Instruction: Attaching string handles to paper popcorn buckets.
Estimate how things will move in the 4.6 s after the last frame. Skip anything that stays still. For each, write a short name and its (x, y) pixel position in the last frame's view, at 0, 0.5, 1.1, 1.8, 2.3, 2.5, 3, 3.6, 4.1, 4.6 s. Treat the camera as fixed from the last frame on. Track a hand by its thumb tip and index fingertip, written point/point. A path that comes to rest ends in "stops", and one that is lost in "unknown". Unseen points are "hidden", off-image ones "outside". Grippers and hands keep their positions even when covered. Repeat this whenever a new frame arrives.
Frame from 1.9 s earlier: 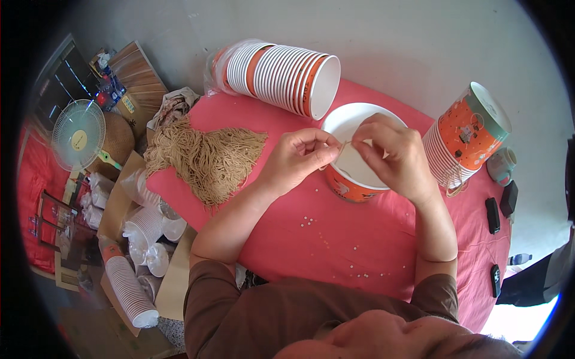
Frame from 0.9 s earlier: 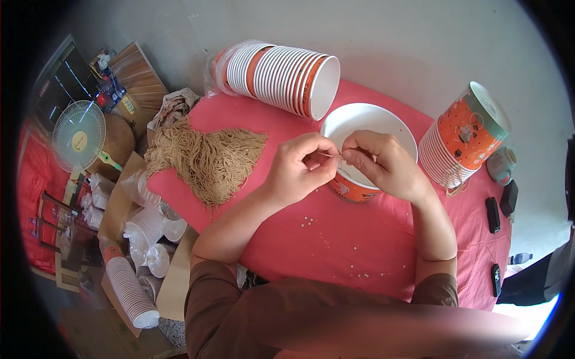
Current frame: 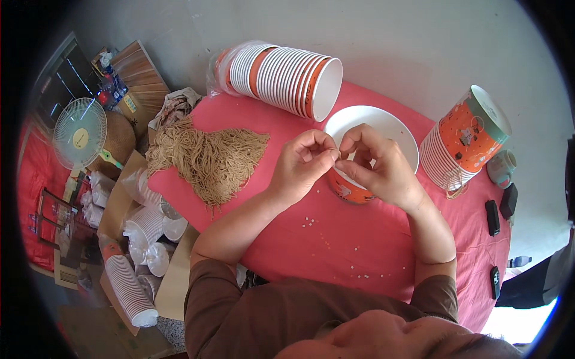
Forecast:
tan twine string: (340, 158) (341, 155) (344, 150) (343, 151) (341, 157) (344, 157) (352, 145) (381, 132) (397, 132) (414, 127)
left hand: (332, 154)/(333, 151) (331, 148)/(336, 151) (336, 152)/(337, 149) (329, 147)/(329, 144) (333, 151)/(333, 145) (338, 159)/(336, 153) (334, 157)/(331, 151) (335, 161)/(332, 154) (313, 129)/(310, 123) (337, 182)/(335, 167)
right hand: (343, 160)/(348, 156) (350, 154)/(351, 151) (350, 153)/(353, 150) (359, 162)/(356, 154) (358, 168)/(352, 152) (355, 171)/(350, 155) (366, 148)/(370, 142) (407, 119)/(412, 116) (420, 142)/(417, 119) (433, 135)/(427, 108)

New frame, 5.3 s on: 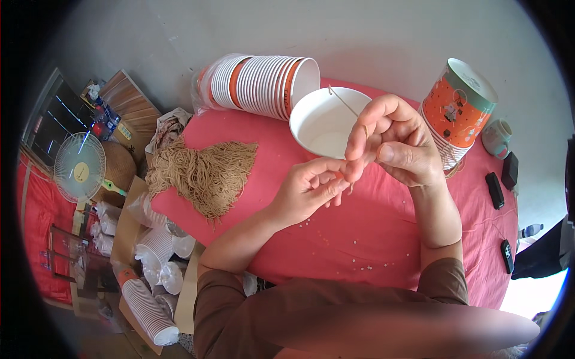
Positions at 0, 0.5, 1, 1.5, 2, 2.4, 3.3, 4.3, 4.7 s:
orange Halloween paper bucket: (334, 133) (334, 133) (334, 133) (334, 133) (334, 133) (336, 131) (361, 122) (348, 136) (348, 136)
tan twine string: (365, 128) (357, 132) (372, 123) (335, 127) (327, 126) (335, 125) (373, 111) (355, 124) (356, 125)
left hand: (345, 182)/(353, 162) (339, 179)/(350, 182) (329, 174)/(329, 173) (318, 166)/(318, 158) (322, 164)/(319, 156) (328, 166)/(325, 154) (324, 169)/(328, 162) (326, 164)/(321, 160) (321, 160)/(317, 158)
right hand: (384, 148)/(358, 110) (395, 109)/(379, 78) (377, 99)/(374, 87) (334, 172)/(321, 148) (334, 163)/(335, 157) (355, 139)/(356, 134) (354, 168)/(354, 163) (345, 167)/(340, 161) (343, 167)/(339, 159)

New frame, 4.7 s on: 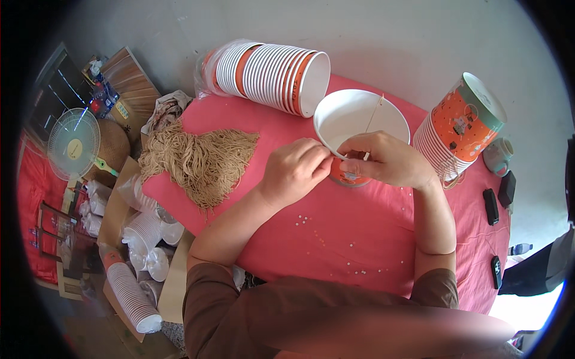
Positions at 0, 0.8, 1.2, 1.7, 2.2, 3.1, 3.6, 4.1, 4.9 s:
tan twine string: (368, 126) (335, 158) (335, 155) (337, 154) (346, 146) (342, 143) (342, 144) (335, 148) (336, 148)
left hand: (328, 158)/(324, 155) (321, 142)/(320, 128) (320, 144)/(319, 131) (328, 153)/(334, 150) (330, 147)/(331, 144) (330, 143)/(335, 145) (325, 148)/(328, 146) (328, 154)/(333, 148) (325, 149)/(327, 141)
right hand: (351, 167)/(347, 159) (354, 153)/(347, 142) (348, 162)/(344, 148) (347, 152)/(346, 149) (370, 147)/(360, 136) (347, 148)/(345, 140) (354, 141)/(355, 137) (343, 148)/(341, 144) (347, 141)/(347, 139)

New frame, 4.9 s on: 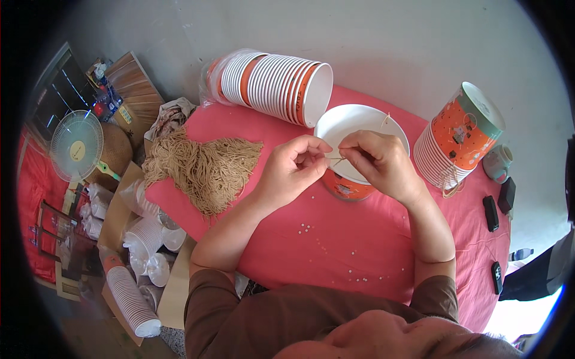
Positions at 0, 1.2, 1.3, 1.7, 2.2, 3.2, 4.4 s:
left hand: (326, 160)/(328, 152) (332, 164)/(334, 159) (332, 166)/(332, 160) (330, 168)/(326, 164) (330, 166)/(329, 162) (323, 162)/(326, 162) (325, 156)/(323, 153)
right hand: (347, 152)/(347, 149) (341, 160)/(341, 157) (340, 162)/(341, 158) (340, 163)/(337, 163) (338, 164)/(338, 172) (339, 169)/(339, 160) (350, 168)/(346, 157)

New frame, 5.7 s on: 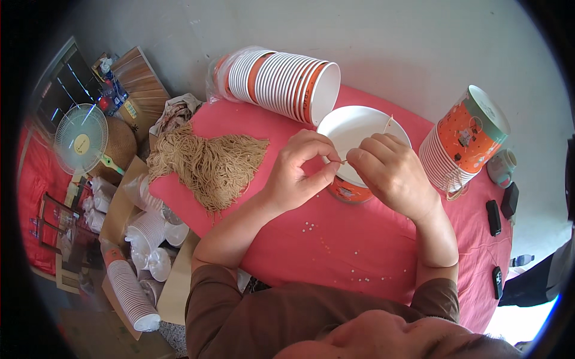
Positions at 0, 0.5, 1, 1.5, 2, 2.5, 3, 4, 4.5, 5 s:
orange Halloween paper bucket: (361, 154) (363, 155) (366, 154) (363, 154) (357, 155) (346, 152) (497, 72) (476, 125) stops
tan twine string: (345, 162) (374, 143) (376, 136) (375, 145) (366, 151) (338, 128) hidden hidden hidden hidden
left hand: (336, 169)/(333, 162) (335, 168)/(334, 165) (330, 167)/(335, 161) (334, 176)/(336, 170) (327, 161)/(325, 153) (294, 120)/(300, 115) (301, 161)/(301, 157) (305, 169)/(306, 166) (309, 168)/(310, 165) (303, 163)/(306, 160)
right hand: (360, 174)/(354, 155) (397, 138)/(402, 130) (395, 129)/(401, 125) (395, 137)/(402, 131) (394, 154)/(398, 146) (372, 192)/(363, 156) (526, 44)/(516, 40) (504, 108)/(497, 105) (500, 93)/(502, 81) (306, 124)/(309, 113)

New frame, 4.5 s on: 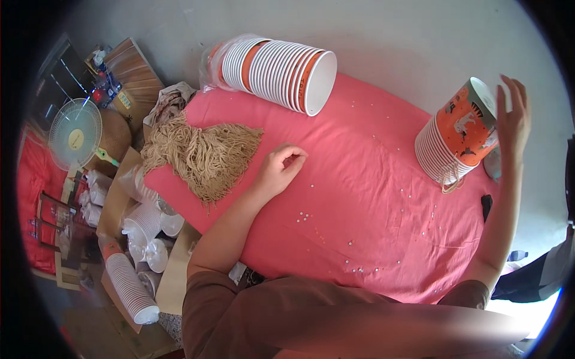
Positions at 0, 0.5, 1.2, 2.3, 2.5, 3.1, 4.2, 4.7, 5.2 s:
orange Halloween paper bucket: (317, 83) (316, 83) (331, 91) (335, 149) (337, 150) (343, 150) (343, 150) (342, 149) (352, 141)
tan twine string: hidden hidden hidden hidden hidden hidden (254, 166) (270, 183) (265, 176)
left hand: (303, 158)/(304, 155) (297, 153)/(300, 150) (297, 152)/(298, 146) (325, 188)/(304, 133) (326, 194)/(311, 138) (303, 179)/(299, 150) (253, 174)/(250, 172) (302, 190)/(300, 188) (335, 183)/(336, 180)
right hand: (501, 89)/(503, 77) (300, 114)/(303, 102) (323, 122)/(334, 121) (353, 187)/(343, 172) (344, 191)/(341, 181) (333, 186)/(340, 181) (333, 185)/(340, 183) (333, 183)/(341, 181) (340, 169)/(343, 155)

